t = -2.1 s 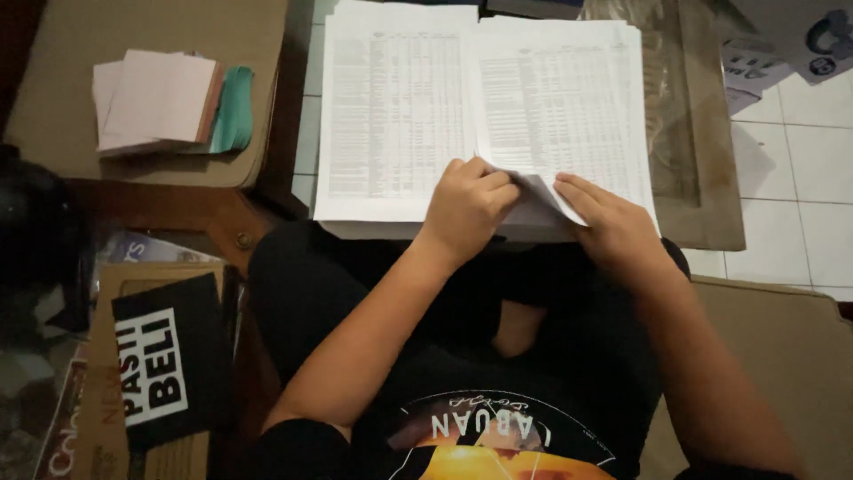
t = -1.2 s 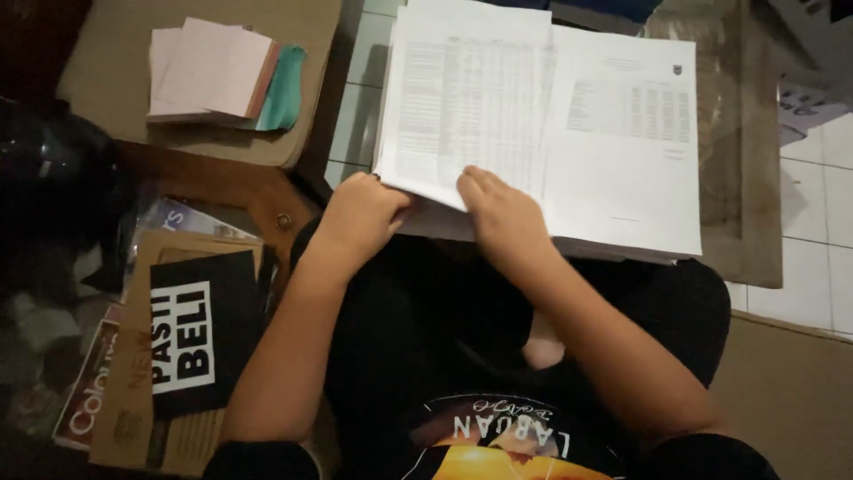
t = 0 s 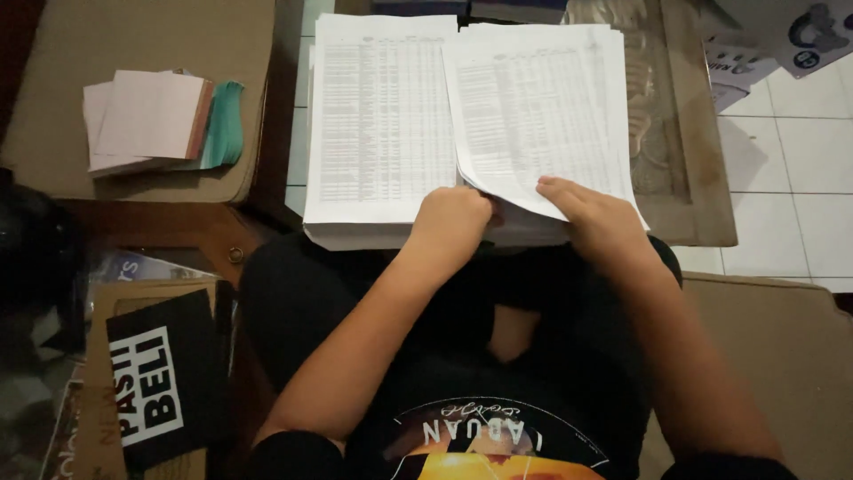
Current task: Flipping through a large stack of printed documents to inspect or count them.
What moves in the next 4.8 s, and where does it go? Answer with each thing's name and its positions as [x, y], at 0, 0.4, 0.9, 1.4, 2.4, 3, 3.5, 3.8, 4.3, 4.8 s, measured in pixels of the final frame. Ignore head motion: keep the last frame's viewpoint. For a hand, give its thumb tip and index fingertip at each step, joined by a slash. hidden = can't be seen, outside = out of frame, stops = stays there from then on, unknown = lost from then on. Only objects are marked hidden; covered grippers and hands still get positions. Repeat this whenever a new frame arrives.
bunch of printed white sheets: [536, 127] [531, 126] [371, 84] [372, 130] [596, 61] [532, 125] [531, 129] [527, 128] [518, 97] [376, 120]
left hand: [474, 214]/[475, 220] [473, 205]/[469, 199] [365, 234]/[356, 212] [330, 232]/[329, 236] [483, 225]/[496, 210] [485, 235]/[493, 221] [473, 218]/[470, 223] [479, 213]/[482, 222] [375, 226]/[362, 190] [350, 239]/[344, 224]
right hand: [568, 208]/[541, 187] [566, 213]/[543, 185] [436, 155]/[417, 144] [393, 214]/[385, 211] [619, 125]/[610, 124] [577, 200]/[548, 182] [573, 220]/[542, 200] [559, 222]/[540, 204] [584, 179]/[590, 189] [415, 194]/[399, 193]

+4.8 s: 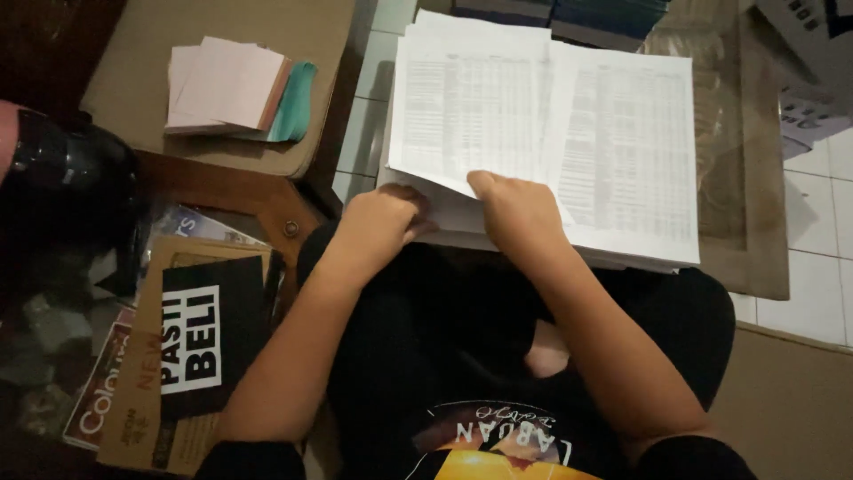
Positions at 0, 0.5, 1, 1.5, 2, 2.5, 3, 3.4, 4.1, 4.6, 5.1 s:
bunch of printed white sheets: [472, 120] [469, 124] [470, 124] [475, 126] [671, 106] [617, 147] [616, 147] [615, 145] [465, 116] [466, 125] [574, 69]
left hand: [422, 232]/[418, 217] [420, 233]/[414, 218] [406, 226]/[406, 221] [432, 172]/[432, 161] [580, 249]/[573, 224] [565, 240]/[556, 242] [543, 229]/[540, 237] [571, 223]/[561, 230] [423, 229]/[421, 212] [397, 221]/[398, 218] [508, 207]/[521, 192]
right hand: [496, 198]/[479, 195] [492, 206]/[480, 205] [492, 204]/[483, 206] [498, 201]/[490, 194] [718, 163]/[708, 137] [656, 241]/[624, 212] [643, 240]/[620, 220] [635, 250]/[616, 220] [485, 197]/[472, 192] [474, 210]/[468, 205] [589, 134]/[588, 127]

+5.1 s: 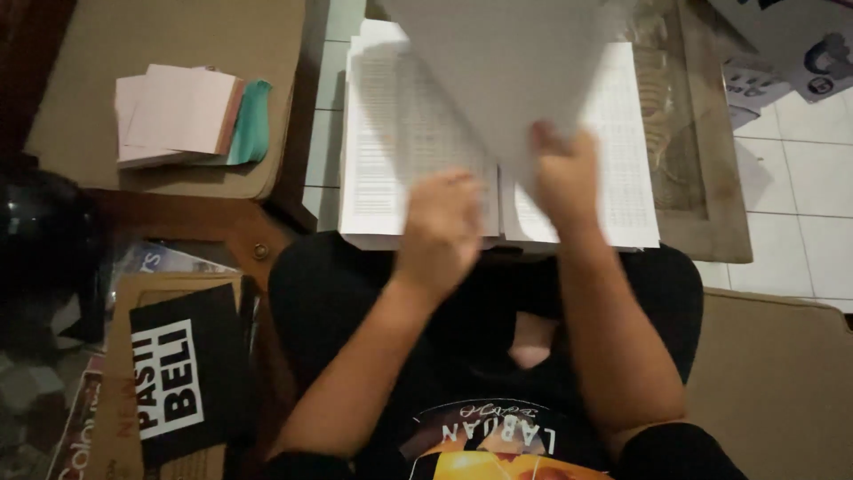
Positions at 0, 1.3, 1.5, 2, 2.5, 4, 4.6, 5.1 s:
bunch of printed white sheets: [513, 67] [570, 139] [571, 137] [567, 114] [418, 127] [571, 137] [570, 133] [426, 107]
left hand: [467, 208]/[476, 193] [518, 235]/[512, 239] [525, 234]/[515, 238] [438, 222]/[428, 195] [381, 231]/[372, 231] [528, 231]/[517, 231] [512, 214]/[509, 215] [399, 237]/[388, 220]
right hand: [536, 128]/[535, 121] [608, 231]/[582, 210] [601, 229]/[582, 207] [638, 196]/[632, 190] [443, 200]/[429, 200] [610, 217]/[578, 199] [609, 221]/[595, 201] [461, 172]/[444, 164]

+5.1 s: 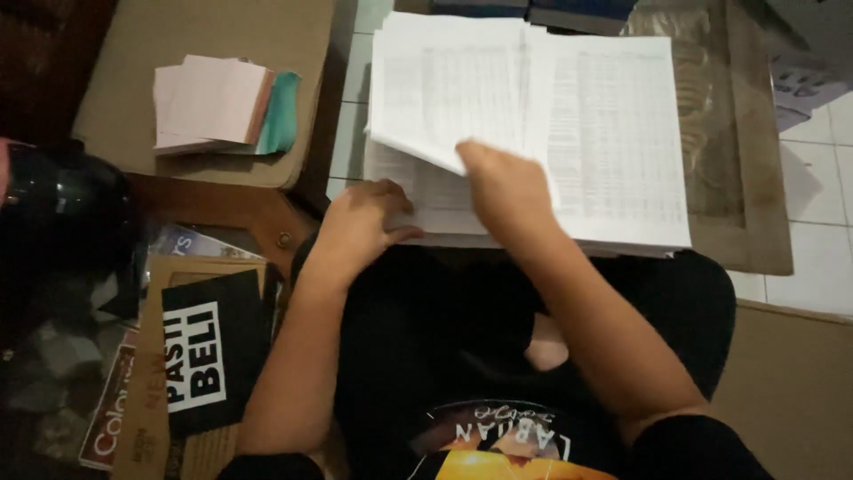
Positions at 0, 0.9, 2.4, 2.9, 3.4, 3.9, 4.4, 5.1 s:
bunch of printed white sheets: [450, 100] [464, 78] [596, 121] [439, 121] [438, 125] [739, 69] [596, 149] [599, 127]
left hand: [417, 230]/[408, 212] [425, 165]/[429, 165] [482, 197]/[477, 183] [397, 228]/[391, 218] [390, 202]/[392, 211] [561, 233]/[565, 199] [542, 229]/[540, 239] [456, 215]/[439, 177]
right hand: [483, 167]/[467, 158] [512, 151]/[504, 160] [652, 207]/[653, 203] [469, 203]/[451, 197] [452, 220]/[443, 200] [768, 128]/[800, 131] [637, 230]/[611, 212] [656, 214]/[663, 216]

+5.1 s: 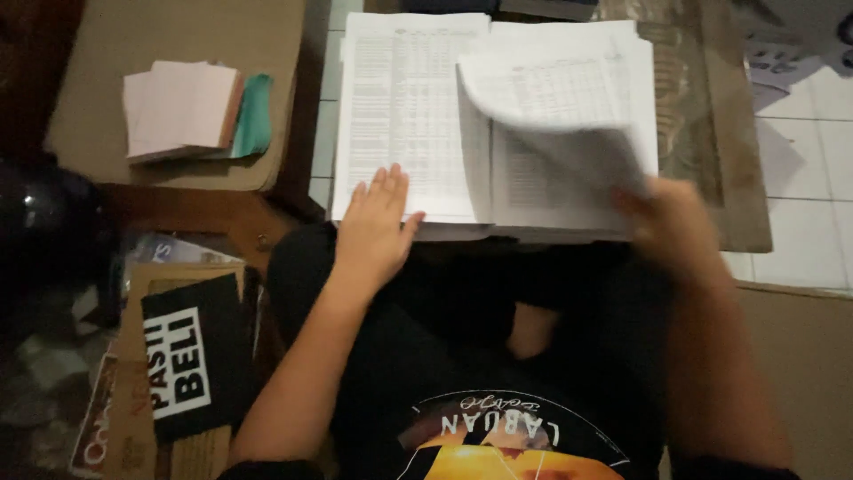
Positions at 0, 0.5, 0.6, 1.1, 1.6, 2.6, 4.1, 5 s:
bunch of printed white sheets: [560, 117] [412, 111] [411, 111] [397, 120] [397, 125] [399, 131] [558, 130] [565, 127]
left hand: [422, 213]/[404, 175] [401, 229]/[397, 207] [392, 224]/[393, 211] [383, 238]/[373, 234] [385, 242]/[374, 221] [361, 210]/[357, 220] [525, 240]/[519, 229] [554, 236]/[540, 227]
right hand: [619, 201]/[627, 202] [465, 171]/[447, 161] [452, 188]/[434, 183] [439, 198]/[426, 195] [435, 204]/[426, 204] [418, 222]/[419, 210] [617, 212]/[591, 198] [605, 206]/[584, 197]

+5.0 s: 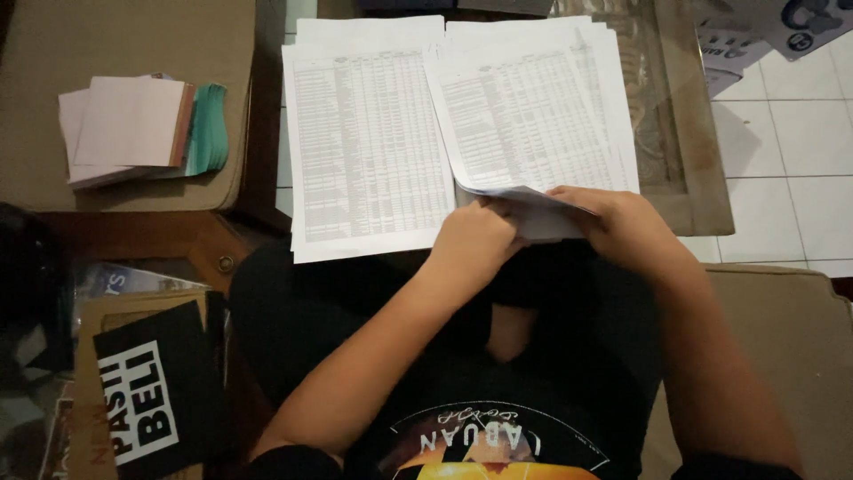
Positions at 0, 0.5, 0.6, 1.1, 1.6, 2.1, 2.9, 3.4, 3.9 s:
bunch of printed white sheets: [522, 128] [520, 121] [520, 124] [517, 113] [355, 142] [363, 107] [516, 139] [508, 130] [509, 116]
left hand: [520, 240]/[506, 231] [495, 234]/[492, 237] [487, 232]/[484, 239] [432, 236]/[420, 205] [335, 250]/[330, 245] [322, 202]/[324, 184] [471, 226]/[473, 236] [475, 215]/[489, 221] [428, 218]/[421, 200]
right hand: [567, 207]/[547, 199] [568, 212]/[547, 203] [569, 217]/[547, 205] [587, 200]/[573, 181] [394, 221]/[375, 216] [435, 182]/[421, 157] [557, 224]/[532, 201] [545, 224]/[534, 208] [584, 201]/[581, 204]

